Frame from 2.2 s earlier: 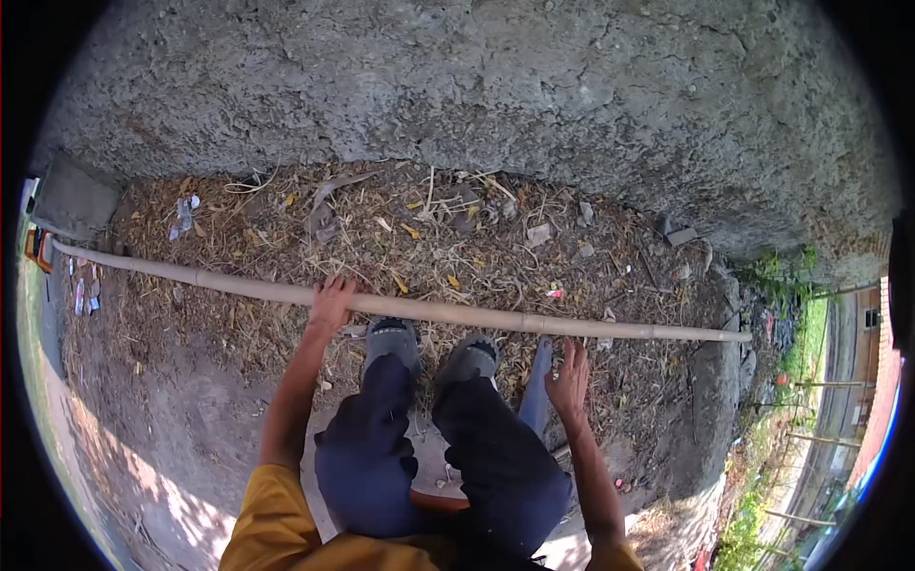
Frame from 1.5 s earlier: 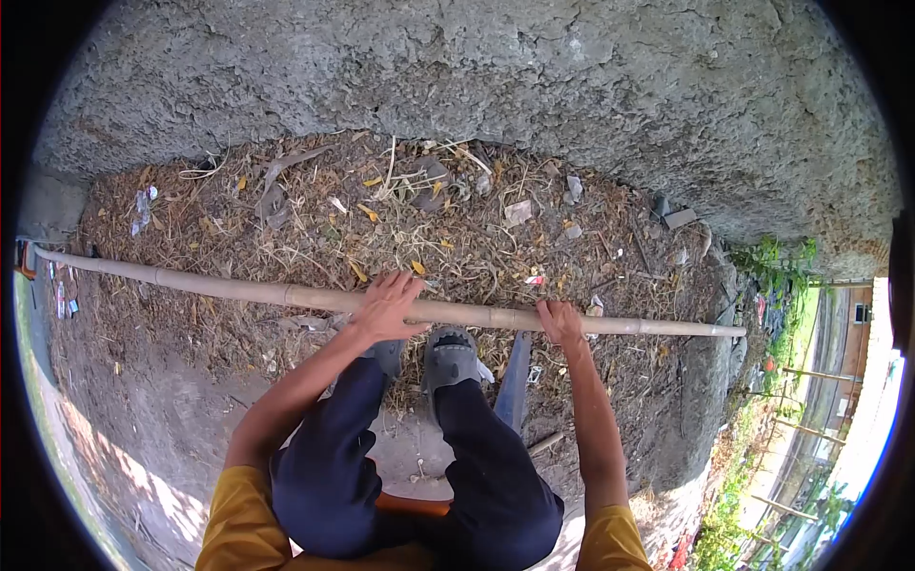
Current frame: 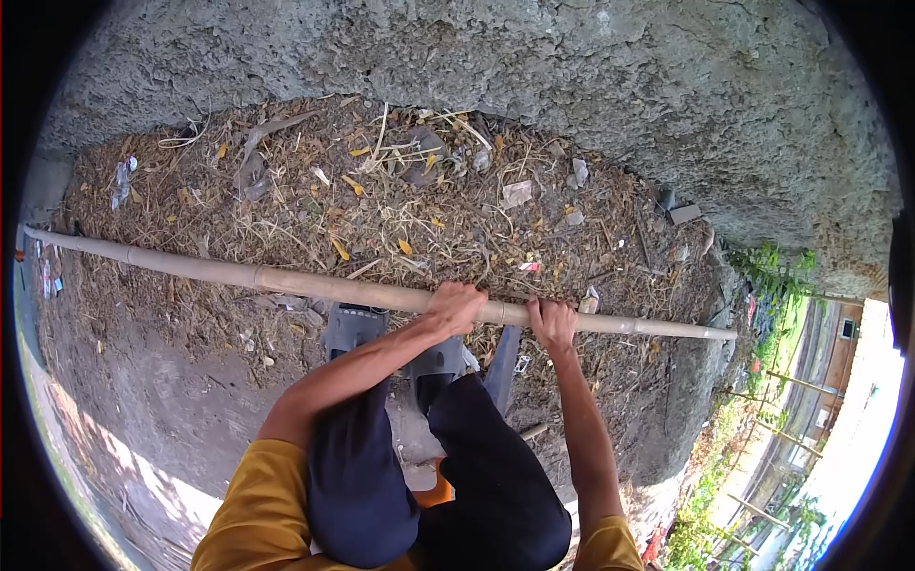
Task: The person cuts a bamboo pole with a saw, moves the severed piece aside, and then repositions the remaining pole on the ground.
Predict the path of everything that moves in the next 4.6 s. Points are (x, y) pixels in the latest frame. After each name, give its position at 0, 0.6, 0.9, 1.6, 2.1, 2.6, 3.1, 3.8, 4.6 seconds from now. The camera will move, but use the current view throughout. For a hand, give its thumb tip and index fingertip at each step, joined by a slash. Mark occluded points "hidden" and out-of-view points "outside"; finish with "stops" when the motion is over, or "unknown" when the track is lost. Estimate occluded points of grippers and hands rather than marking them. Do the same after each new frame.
long bamboo pole: (286, 281) (279, 280) (276, 280) (272, 278) (272, 268) (273, 283) (279, 274) (277, 274) (283, 301)
left hand: (463, 312)/(473, 302) (461, 313)/(472, 296) (463, 311)/(474, 295) (460, 311)/(473, 298) (461, 305)/(471, 295) (459, 319)/(474, 301) (461, 304)/(470, 297) (462, 309)/(471, 297) (408, 329)/(421, 305)
right hand: (535, 301)/(537, 300) (521, 315)/(530, 305) (520, 325)/(525, 300) (527, 318)/(523, 299) (530, 310)/(528, 290) (530, 332)/(527, 315) (532, 317)/(524, 299) (532, 315)/(525, 295) (540, 352)/(537, 345)

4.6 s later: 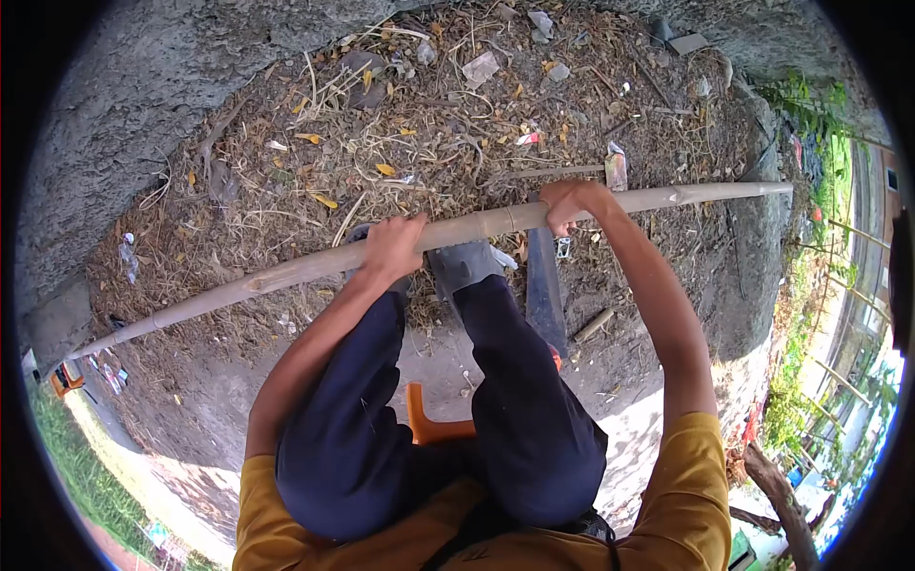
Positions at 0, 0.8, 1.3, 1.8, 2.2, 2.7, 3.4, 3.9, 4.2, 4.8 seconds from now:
long bamboo pole: (279, 276) (288, 288) (286, 283) (278, 281) (239, 310) (216, 304) (188, 306) (192, 304) (200, 296) (221, 279)
left hand: (414, 251)/(418, 221) (431, 276)/(429, 246) (429, 249)/(438, 237) (431, 245)/(435, 227) (389, 280)/(383, 226) (343, 270)/(322, 233) (320, 256)/(310, 220) (313, 263)/(306, 233) (314, 260)/(308, 227) (312, 253)/(311, 220)
right hand: (568, 229)/(564, 222) (554, 231)/(541, 212) (545, 229)/(535, 215) (540, 221)/(529, 198) (588, 267)/(595, 221) (712, 373)/(720, 348) (629, 411)/(631, 393) (633, 413)/(635, 392) (616, 318)/(622, 282) (558, 186)/(550, 161)

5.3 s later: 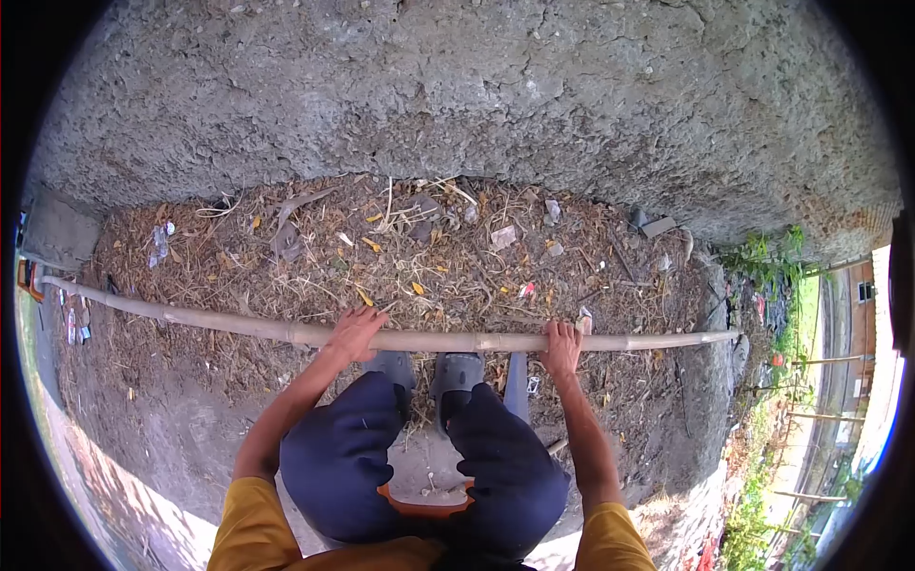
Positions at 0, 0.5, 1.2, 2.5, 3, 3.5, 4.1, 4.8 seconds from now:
long bamboo pole: (272, 328) (298, 344) (279, 345) (228, 318) (229, 315) (231, 312) (249, 304) (249, 302)
short bamboo piece: hidden hidden hidden hidden hidden hidden (632, 382) (568, 455)
left hand: (372, 348)/(382, 314) (403, 363)/(408, 338) (402, 363)/(404, 350) (389, 336)/(392, 320) unknown
right hand: (544, 344)/(549, 324) (548, 355)/(554, 336) (602, 338)/(595, 342) (592, 320)/(586, 322) unknown

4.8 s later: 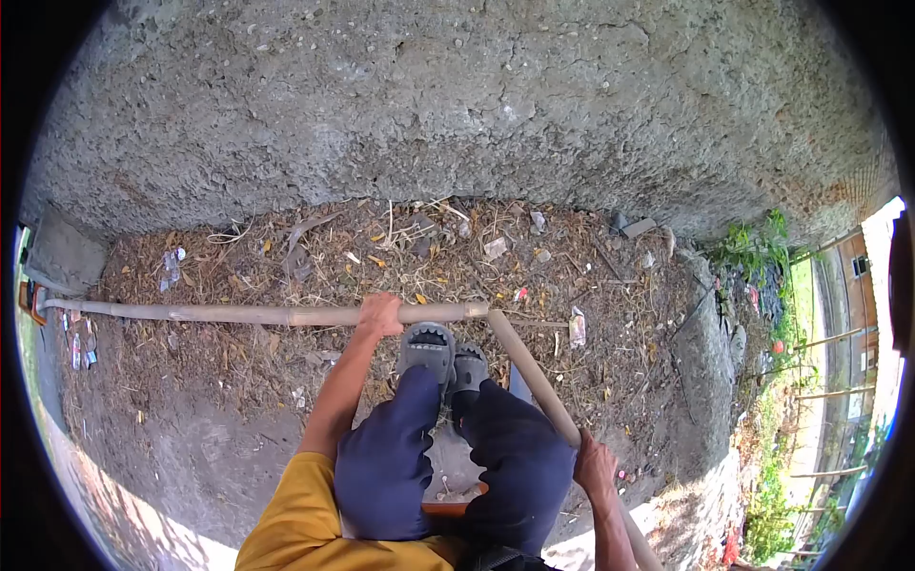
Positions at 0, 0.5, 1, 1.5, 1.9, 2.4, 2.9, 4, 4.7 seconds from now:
long bamboo pole: (267, 314) (267, 343) hidden hidden hidden hidden hidden hidden hidden
short bamboo piece: (573, 434) (667, 328) (621, 288) (41, 280) hidden (152, 538) (193, 556) (210, 512) (210, 512)
left hand: (395, 322)/(397, 307) (393, 352)/(397, 343) (422, 329)/(405, 270) (398, 563)/(303, 399) (149, 500)/(114, 466) (148, 553)/(154, 551) (181, 560)/(190, 570) (289, 487)/(279, 467) (355, 385)/(356, 371)
right hand: (578, 452)/(585, 433) (678, 339)/(668, 320) (645, 323)/(635, 281) unknown

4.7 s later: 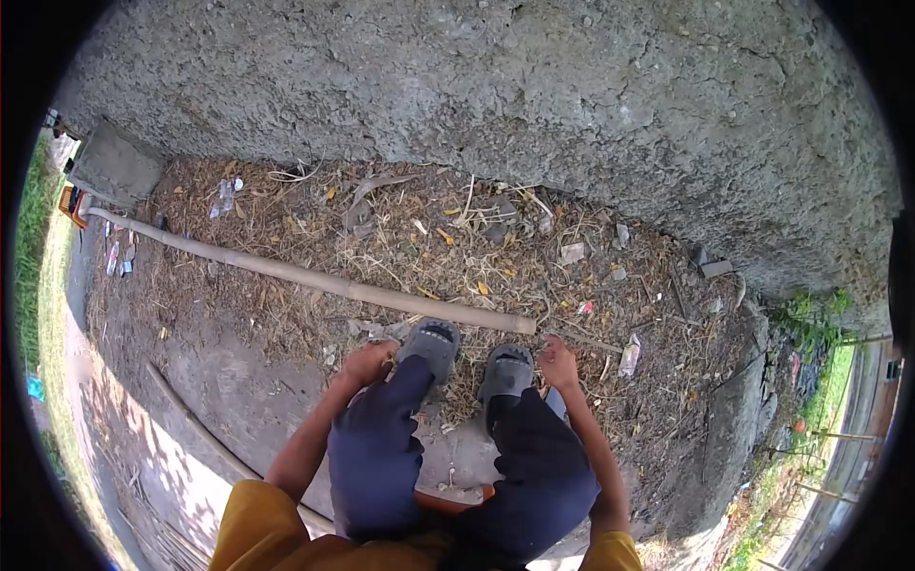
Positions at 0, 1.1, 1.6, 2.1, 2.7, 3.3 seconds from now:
long bamboo pole: (305, 277) (305, 277) (288, 272) (297, 275) (298, 268) (281, 254)
left hand: (390, 362)/(395, 347) (408, 366)/(409, 327) (466, 463)/(476, 429) (494, 493)/(511, 447) (487, 483)/(493, 446) (501, 491)/(489, 471)
right hand: (545, 350)/(549, 333) (555, 343)/(558, 328) (516, 334)/(515, 311) (505, 325)/(503, 307) (547, 334)/(545, 305) (521, 333)/(522, 301)

